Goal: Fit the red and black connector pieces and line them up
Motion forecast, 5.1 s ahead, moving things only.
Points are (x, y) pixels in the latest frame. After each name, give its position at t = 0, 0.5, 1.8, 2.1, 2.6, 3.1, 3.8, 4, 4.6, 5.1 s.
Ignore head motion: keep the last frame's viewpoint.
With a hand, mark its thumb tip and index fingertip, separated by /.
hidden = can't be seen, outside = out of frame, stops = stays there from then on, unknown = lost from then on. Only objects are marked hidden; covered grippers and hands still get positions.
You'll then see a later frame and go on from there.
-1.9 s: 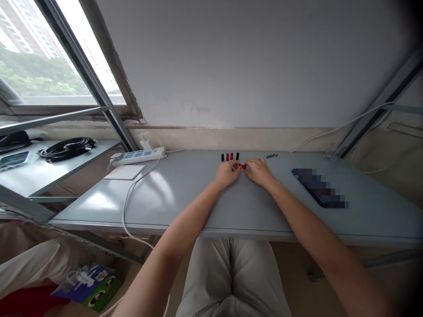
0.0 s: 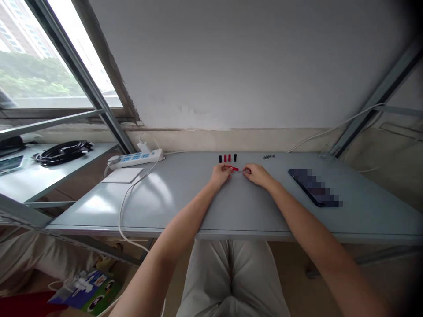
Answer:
red connector piece: (235, 169) (240, 174) (243, 155) stops
black connector piece: (235, 158) (235, 158) (235, 158) (235, 158) (235, 158) (235, 158) (235, 162) (235, 165) stops
left hand: (232, 168)/(233, 168) (239, 174)/(238, 175) (236, 178)/(236, 180) (236, 178)/(236, 179) (236, 177)/(235, 179) (232, 176)/(232, 178) (233, 170)/(227, 159) (233, 168)/(233, 165) (232, 165)/(234, 169) (235, 168)/(235, 171)
right hand: (245, 173)/(243, 171) (237, 178)/(238, 179) (242, 159)/(243, 159) (242, 158)/(243, 157) (245, 160)/(246, 160) (236, 166)/(239, 164) (236, 166)/(236, 165) (238, 170)/(237, 169) (241, 165)/(241, 172) (242, 168)/(242, 171)

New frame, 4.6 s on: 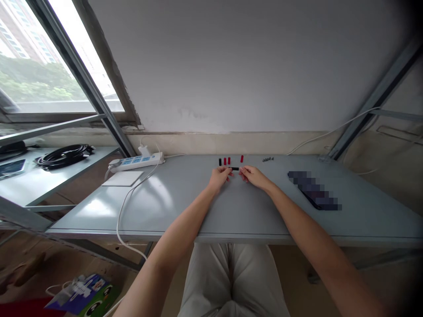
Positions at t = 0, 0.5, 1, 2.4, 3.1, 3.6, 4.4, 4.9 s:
black connector piece: (235, 168) (237, 170) (234, 172) (243, 160) stops
left hand: (232, 169)/(234, 173) (234, 171)/(235, 174) (231, 170)/(232, 173) (235, 178)/(236, 181) (236, 178)/(236, 181) (236, 179)/(236, 181) (228, 177)/(227, 179) (229, 175)/(226, 172)
right hand: (241, 168)/(241, 175) (242, 171)/(241, 174) (241, 178)/(241, 178) (242, 164)/(244, 164) (243, 166)/(245, 166) (246, 166)/(248, 166) (229, 168)/(231, 165) (231, 168)/(231, 167)

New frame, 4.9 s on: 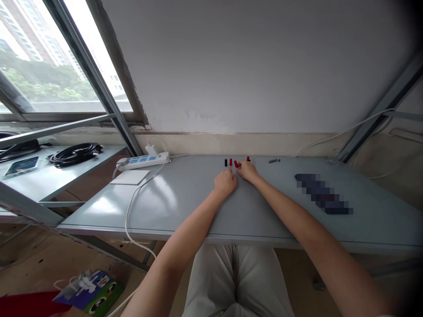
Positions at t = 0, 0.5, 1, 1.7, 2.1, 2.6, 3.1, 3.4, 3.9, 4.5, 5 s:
red connector piece: (237, 164) (241, 172) (241, 169) (239, 172) (237, 167) (246, 163) stops
red connector piece: (231, 162) (231, 162) (231, 162) (231, 162) (231, 162) (231, 162) (231, 162) (231, 162) (231, 162) (231, 163) (238, 170)
left hand: (235, 176)/(232, 173) (237, 170)/(238, 170) (237, 170)/(238, 168) (237, 167)/(238, 170) (238, 168)/(237, 169) (249, 168)/(248, 168) (249, 169)/(248, 167) (250, 170)/(248, 169) (227, 175)/(227, 179) (226, 172)/(225, 175) (234, 171)/(235, 170)
right hand: (237, 169)/(237, 168) (245, 174)/(243, 173) (246, 169)/(246, 172) (247, 173)/(245, 172) (254, 174)/(253, 173) (252, 169)/(254, 170) (252, 169)/(254, 170) (252, 169)/(254, 169) (233, 172)/(234, 169) (231, 167)/(232, 167) (242, 171)/(241, 172)

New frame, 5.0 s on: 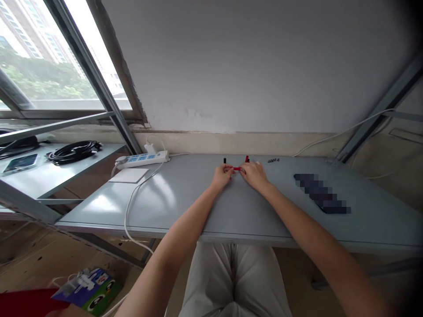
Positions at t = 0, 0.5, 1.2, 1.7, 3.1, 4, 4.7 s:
red connector piece: (237, 169) (237, 168) (236, 169) (237, 169) (247, 166) stops
black connector piece: (225, 160) (225, 160) (225, 160) (225, 160) (225, 160) hidden (236, 170)
left hand: (233, 170)/(234, 169) (235, 169)/(235, 167) (234, 169)/(234, 168) (236, 168)/(234, 168) (248, 170)/(246, 170) (222, 166)/(226, 166) (235, 167)/(235, 168)
right hand: (241, 170)/(240, 171) (244, 166)/(243, 172) (242, 171)/(242, 170) (248, 174)/(247, 171) (252, 171)/(254, 171) (253, 171)/(254, 171) (244, 167)/(244, 174)

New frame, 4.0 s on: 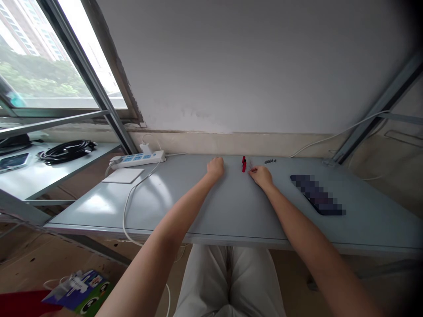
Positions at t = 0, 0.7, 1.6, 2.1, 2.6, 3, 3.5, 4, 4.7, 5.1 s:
black connector piece: hidden (232, 171) (230, 170) (233, 171) (243, 171) (244, 171) (244, 172) (244, 173) (237, 172) (238, 170)
left hand: (219, 167)/(222, 167) (230, 168)/(230, 169) (227, 168)/(228, 169) (234, 171)/(232, 169) (245, 173)/(244, 172) (246, 176)/(244, 176) (247, 177)/(243, 175) (243, 173)/(245, 172) (234, 172)/(233, 171) (234, 171)/(233, 170)
right hand: (249, 172)/(251, 172) (240, 168)/(240, 175) (239, 175)/(238, 173) (255, 174)/(255, 173) (251, 174)/(254, 174) (250, 175)/(252, 175) (250, 175)/(252, 174) (250, 175)/(252, 174) (250, 176)/(251, 175) (250, 177)/(250, 177)

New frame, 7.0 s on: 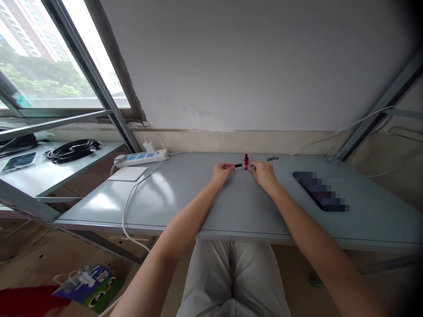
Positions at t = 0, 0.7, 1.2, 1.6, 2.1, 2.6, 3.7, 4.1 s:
black connector piece: (238, 166) (233, 164) (222, 159) stops
left hand: (235, 167)/(234, 167) (239, 167)/(238, 170) (223, 164)/(222, 164) (223, 167)/(221, 167) (247, 172)/(248, 158) (240, 168)/(243, 167) (237, 170)/(236, 169) (238, 171)/(238, 170)
right hand: (251, 168)/(249, 168) (240, 171)/(238, 168) (247, 170)/(245, 170) (255, 169)/(257, 170) (251, 169)/(255, 168) (251, 168)/(254, 168) (252, 171)/(250, 170) (245, 172)/(244, 169)

